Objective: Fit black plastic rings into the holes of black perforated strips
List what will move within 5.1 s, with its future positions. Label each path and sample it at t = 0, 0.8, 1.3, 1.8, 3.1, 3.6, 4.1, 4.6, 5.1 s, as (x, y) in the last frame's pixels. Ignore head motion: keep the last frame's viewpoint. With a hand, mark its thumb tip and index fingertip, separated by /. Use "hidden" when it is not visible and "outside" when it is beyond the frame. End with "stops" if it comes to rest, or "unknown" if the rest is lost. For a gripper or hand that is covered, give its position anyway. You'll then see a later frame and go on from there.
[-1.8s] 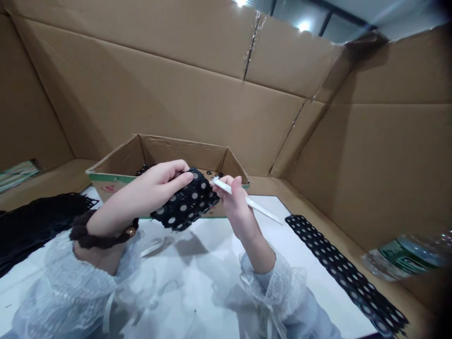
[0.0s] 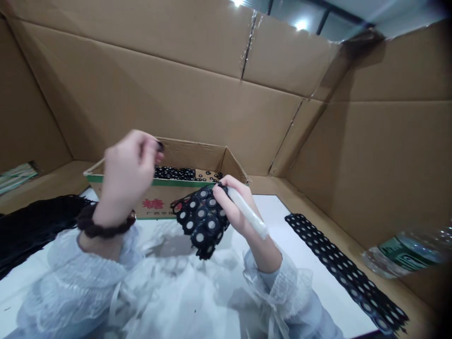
black perforated strip: (203, 218) (210, 215) (206, 214) (207, 212) (215, 213) (205, 202) (211, 220) (214, 222) (210, 224)
white pen-shaped tool: (244, 210) (255, 194) (247, 198) (232, 213) (254, 190) (242, 195) (247, 194) (251, 194) (247, 205)
left hand: (162, 149)/(165, 151) (200, 187)/(195, 189) (203, 181)/(190, 191) (206, 183)/(192, 193) (182, 167)/(184, 165) (200, 187)/(204, 185) unknown
right hand: (211, 187)/(216, 195) (240, 171)/(226, 190) (215, 185)/(226, 201) (211, 183)/(216, 195) (227, 175)/(232, 197) (212, 192)/(213, 211) (214, 190)/(218, 212) (216, 195)/(224, 214) (212, 190)/(226, 205)

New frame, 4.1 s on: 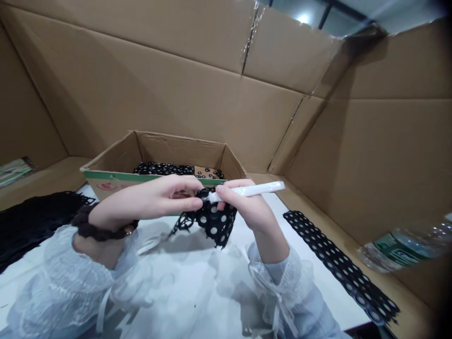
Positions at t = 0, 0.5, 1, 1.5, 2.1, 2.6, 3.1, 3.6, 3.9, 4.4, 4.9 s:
black perforated strip: (212, 217) (215, 218) (211, 221) (212, 213) (214, 223) (218, 208) (207, 214) (202, 220) (226, 215) (221, 256) (217, 252)
white pen-shaped tool: (248, 191) (252, 191) (248, 202) (247, 187) (247, 194) (260, 182) (251, 183) (236, 255) (256, 243) (259, 269) (233, 250)
right hand: (215, 187)/(218, 208) (216, 192)/(225, 211) (213, 187)/(226, 202) (220, 178)/(228, 200) (215, 185)/(221, 207) (231, 173)/(235, 196) (226, 172)/(227, 192) (215, 216)/(210, 210) (250, 226)/(241, 222) (235, 256)/(231, 248) (221, 251)/(227, 248)

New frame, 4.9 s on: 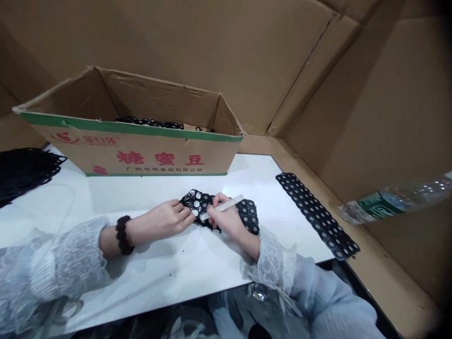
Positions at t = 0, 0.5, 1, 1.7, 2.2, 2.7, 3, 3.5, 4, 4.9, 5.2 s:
black perforated strip: (206, 209) (204, 210) (203, 207) (200, 212) (208, 213) (199, 216) (201, 218) (198, 217) (200, 215) (199, 212) (197, 212)
white pen-shaped tool: (222, 207) (219, 207) (219, 210) (217, 208) (230, 196) (226, 200) (228, 199) (221, 204) (224, 202) (225, 202) (226, 199)
left hand: (186, 215)/(185, 221) (187, 216)/(181, 223) (188, 216)/(193, 218) (137, 118)/(127, 110) (195, 194)/(194, 185) (187, 191)/(182, 190) (202, 199)/(199, 203) (201, 197)/(198, 203) (192, 192)/(190, 194) (197, 202)/(198, 199) (198, 200)/(196, 203)
right hand: (210, 208)/(216, 206) (206, 209)/(211, 208) (205, 209)/(211, 210) (204, 207)/(213, 210) (215, 190)/(216, 200) (211, 194)/(213, 207) (214, 191)/(214, 206) (208, 195)/(211, 204) (208, 192)/(213, 203) (208, 195)/(213, 208) (212, 192)/(214, 204)

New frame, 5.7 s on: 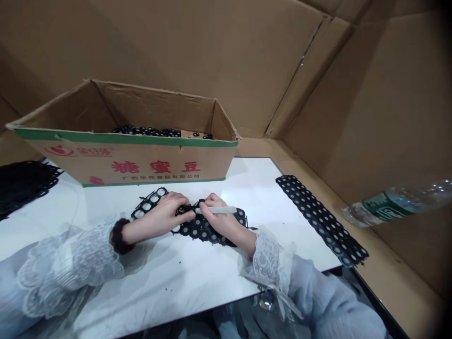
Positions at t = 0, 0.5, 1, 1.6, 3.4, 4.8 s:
white pen-shaped tool: (218, 210) (218, 210) (217, 210) (216, 210) (210, 211) (207, 219)
left hand: (194, 213)/(190, 209) (188, 205)/(184, 207) (136, 114)/(138, 103) (186, 214)/(179, 220) unknown
right hand: (200, 203)/(206, 217) (200, 204)/(208, 217) (200, 206)/(209, 218) (198, 207)/(205, 220) (194, 216)/(201, 217) (192, 222)/(199, 224)

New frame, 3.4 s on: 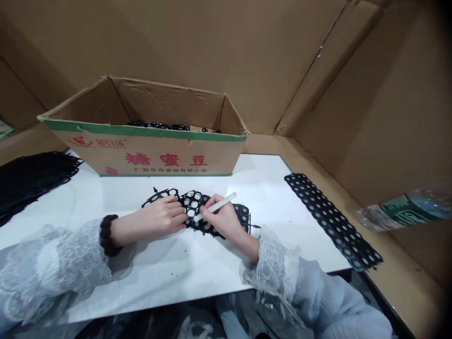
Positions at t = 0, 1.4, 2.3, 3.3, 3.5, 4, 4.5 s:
white pen-shaped tool: (217, 205) (214, 212) (228, 198) (229, 202) (234, 199) stops
right hand: (201, 209)/(208, 210) (199, 214)/(206, 217) (214, 196)/(219, 205) (215, 195)/(220, 204) (217, 192)/(224, 203) (213, 196)/(220, 207) (213, 196)/(222, 208)

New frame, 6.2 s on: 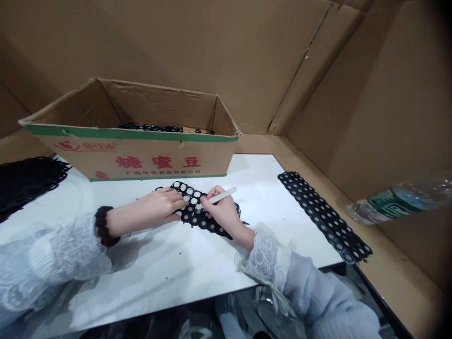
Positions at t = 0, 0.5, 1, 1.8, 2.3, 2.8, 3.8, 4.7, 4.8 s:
white pen-shaped tool: (218, 198) (215, 195) (215, 193) (211, 200) (211, 199) (211, 200) (210, 203) stops
left hand: (183, 219)/(188, 211) (185, 217)/(188, 211) (191, 226)/(186, 211) (185, 208)/(189, 207) (183, 225)/(190, 217) (188, 219)/(187, 215) (189, 228)/(181, 225) (186, 216)/(184, 219) (186, 218)/(190, 217)
right hand: (203, 198)/(210, 201) (202, 198)/(208, 201) (203, 199)/(207, 201) (200, 205)/(204, 206) (200, 204)/(203, 206) (200, 205)/(203, 205) (200, 209)/(206, 208) (197, 214)/(201, 211) (197, 214)/(202, 211)

